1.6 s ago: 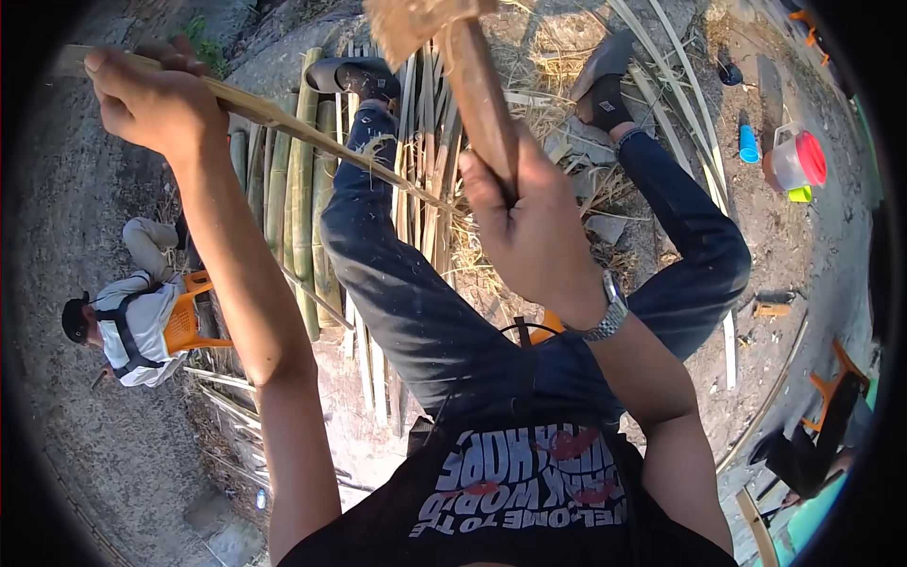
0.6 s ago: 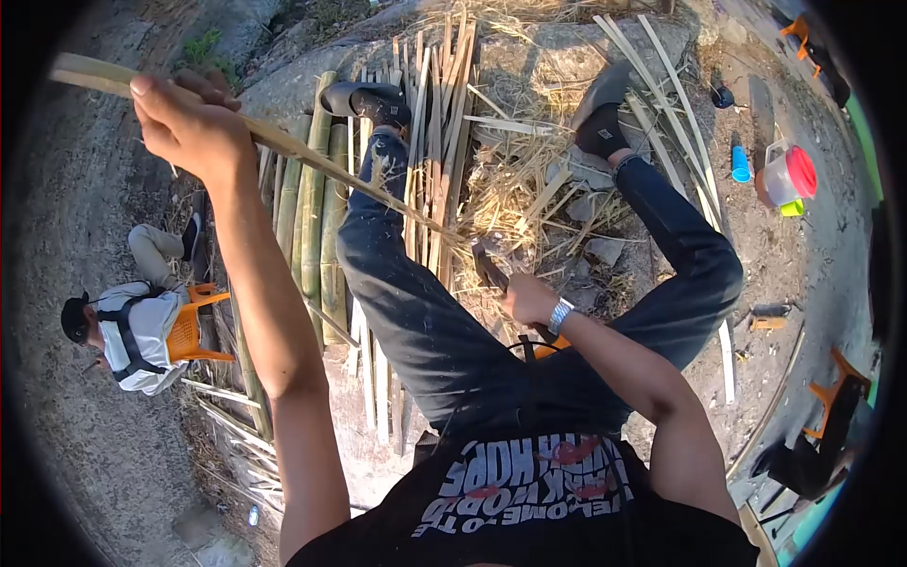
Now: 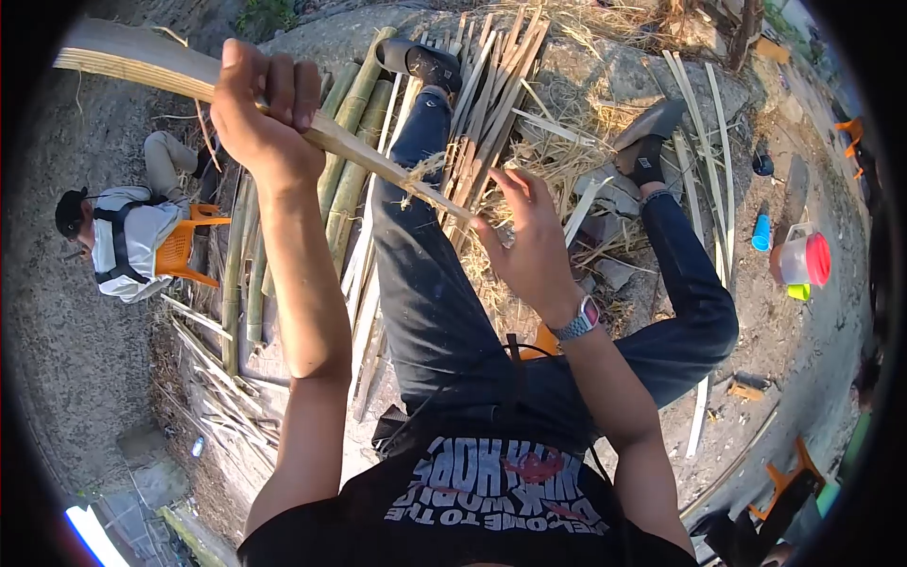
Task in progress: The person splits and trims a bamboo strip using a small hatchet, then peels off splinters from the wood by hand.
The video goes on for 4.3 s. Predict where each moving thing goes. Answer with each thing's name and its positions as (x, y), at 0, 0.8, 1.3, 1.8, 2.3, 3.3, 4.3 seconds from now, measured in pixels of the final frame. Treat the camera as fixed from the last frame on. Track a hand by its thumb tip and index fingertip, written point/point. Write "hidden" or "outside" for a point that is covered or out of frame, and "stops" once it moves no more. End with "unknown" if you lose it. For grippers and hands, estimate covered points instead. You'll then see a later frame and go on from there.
long pale bamboo strip: (333, 137) (370, 124) (394, 118) (358, 84) (352, 114) (331, 100) (370, 97)
small wooden-handled hatchet: (530, 262) (564, 255) stops
left hand: (222, 44)/(255, 85) (245, 40)/(283, 72) outside/(334, 52) outside/(290, 11) (287, 38)/(294, 55) (185, 23)/(191, 47) outside/(289, 27)
right hand: (482, 221)/(499, 176) (423, 175)/(431, 179) (446, 173)/(439, 195) (428, 162)/(423, 182) (492, 230)/(492, 239) (576, 226)/(582, 211) (549, 167)/(534, 193)

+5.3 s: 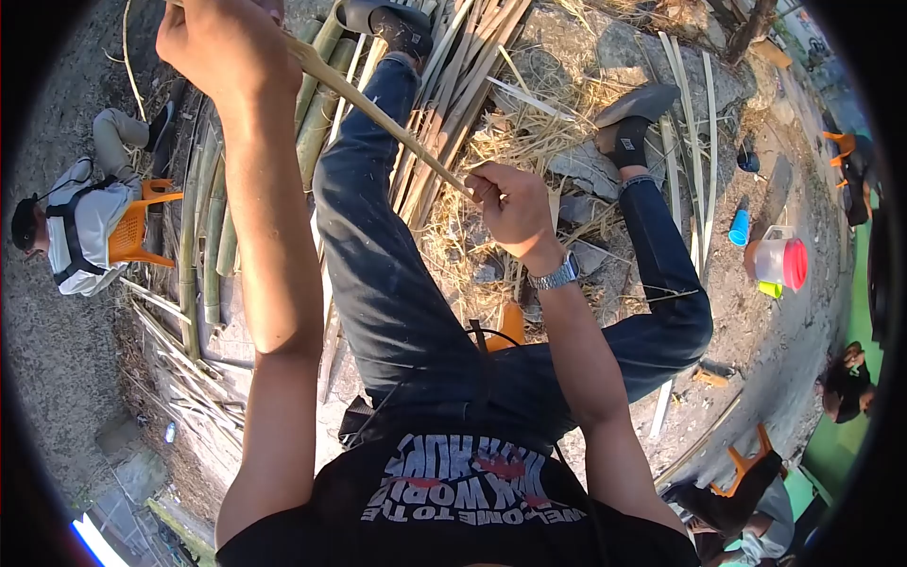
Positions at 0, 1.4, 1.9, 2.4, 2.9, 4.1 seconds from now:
long pale bamboo strip: (337, 82) (336, 90) (347, 86) (356, 85) (361, 98) (398, 91)
left hand: outside/(206, 7) outside outside unknown
right hand: (481, 180)/(476, 178) (524, 220)/(525, 222) (438, 156)/(443, 130) (454, 145)/(446, 140) (531, 243)/(531, 232) (481, 190)/(487, 172)

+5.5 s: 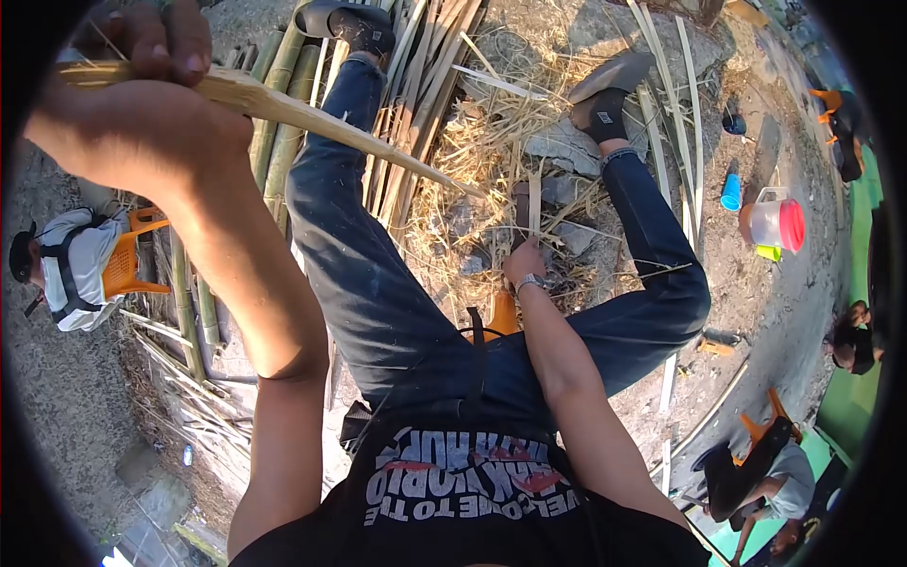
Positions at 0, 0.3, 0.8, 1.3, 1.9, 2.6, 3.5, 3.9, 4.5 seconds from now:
long pale bamboo strip: (298, 113) (299, 104) (286, 153) (405, 114) (445, 142) (410, 168) (424, 131) (387, 136) (350, 101)
small wooden-handled hatchet: (522, 224) (527, 222) (564, 222) (531, 227) (637, 192) (633, 196) (600, 203) (596, 213) (497, 230)
right hand: (509, 256)/(537, 241) (514, 238)/(529, 237) (538, 261)/(532, 267) (589, 294)/(546, 313) (595, 302)/(558, 312) (608, 292)/(559, 313) (593, 306)/(549, 332) (565, 310)/(527, 318) (500, 262)/(500, 283)

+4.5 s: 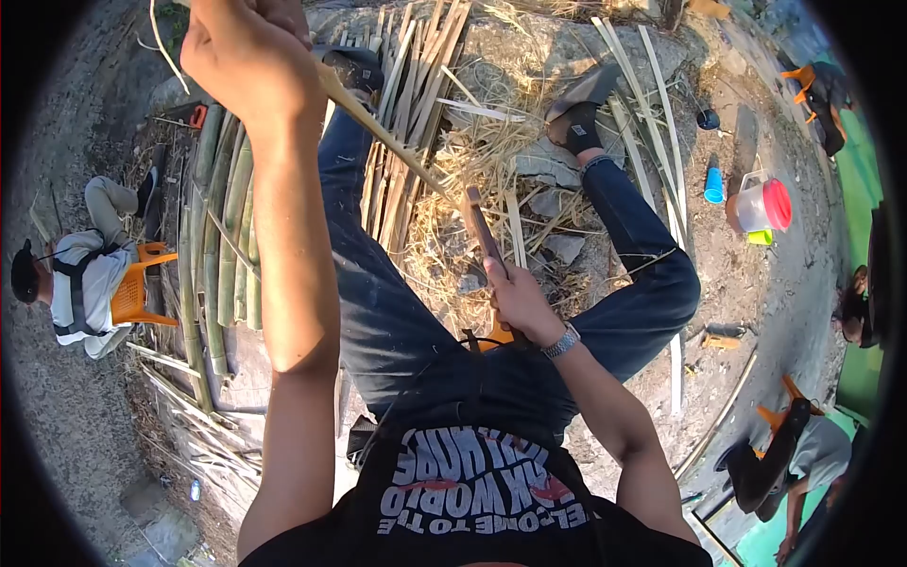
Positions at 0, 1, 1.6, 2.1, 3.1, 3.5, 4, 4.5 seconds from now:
long pale bamboo strip: (347, 102) (305, 100) (342, 98) (297, 108) (343, 91) (368, 55) hidden hidden
small wooden-handled hatchet: (485, 238) (501, 247) stops
left hand: outside/(244, 2) (149, 22)/(214, 37) outside/(244, 13) (128, 28)/(204, 33) unknown
right hand: (487, 260)/(490, 283) (482, 237)/(484, 222) (428, 163)/(425, 159) (503, 251)/(503, 248) (416, 169)/(413, 162) (423, 155)/(425, 148) unknown

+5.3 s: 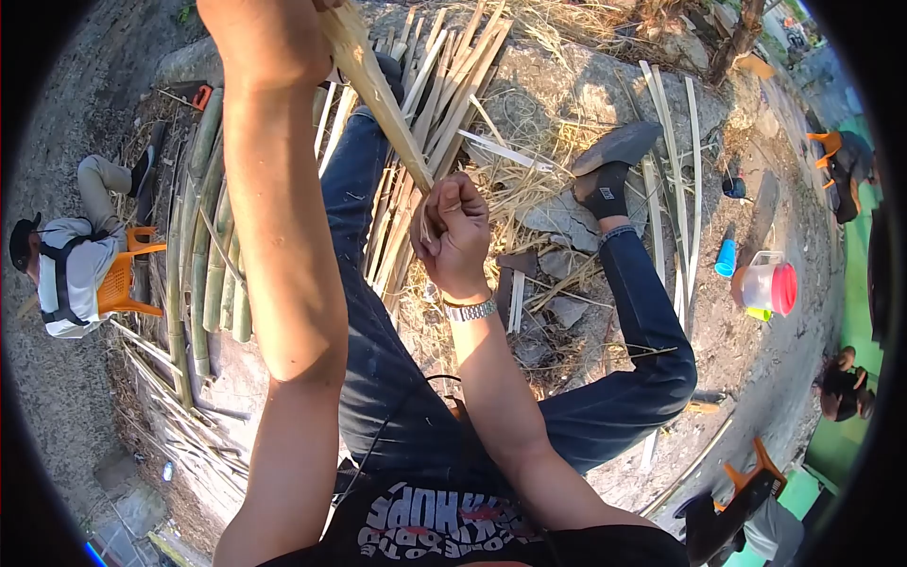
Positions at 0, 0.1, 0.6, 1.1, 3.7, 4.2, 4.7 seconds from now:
long pale bamboo strip: (376, 92) (365, 92) (363, 105) (368, 97) hidden hidden (272, 200)
right hand: (458, 182)/(441, 205) (445, 206)/(437, 227) (456, 230)/(476, 218) (425, 177)/(434, 205) unknown

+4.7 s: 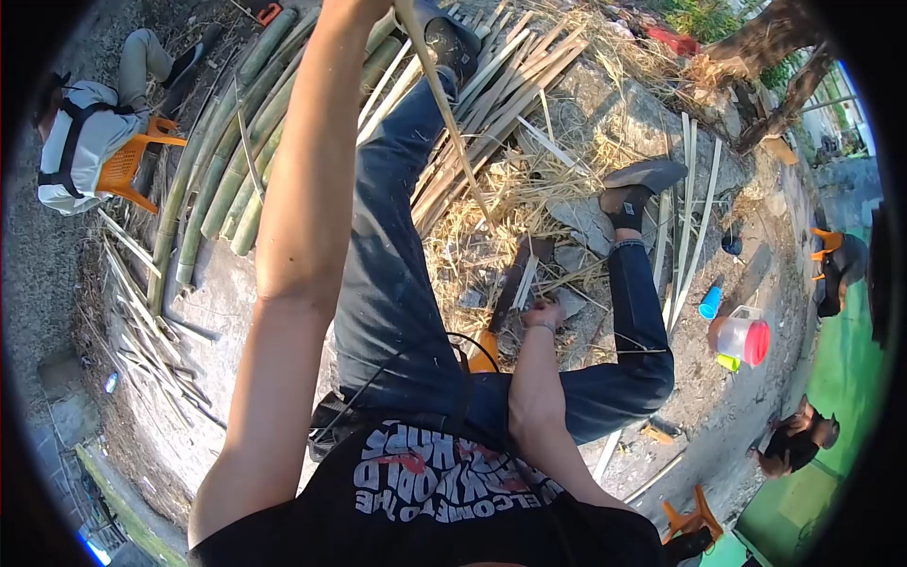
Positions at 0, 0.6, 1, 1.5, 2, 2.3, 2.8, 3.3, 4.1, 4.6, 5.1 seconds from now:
long pale bamboo strip: (432, 78) (485, 73) (503, 76) (446, 87) (479, 83) (425, 82) (315, 147) (312, 211) (590, 110) (854, 205) (521, 175)
right hand: (559, 297)/(553, 287) (481, 158)/(491, 136) (513, 142)/(506, 142) (583, 283)/(589, 285) (494, 174)/(501, 182) (551, 297)/(563, 291) (456, 258)/(457, 258) (507, 269)/(535, 257) (738, 150)/(717, 134) unknown

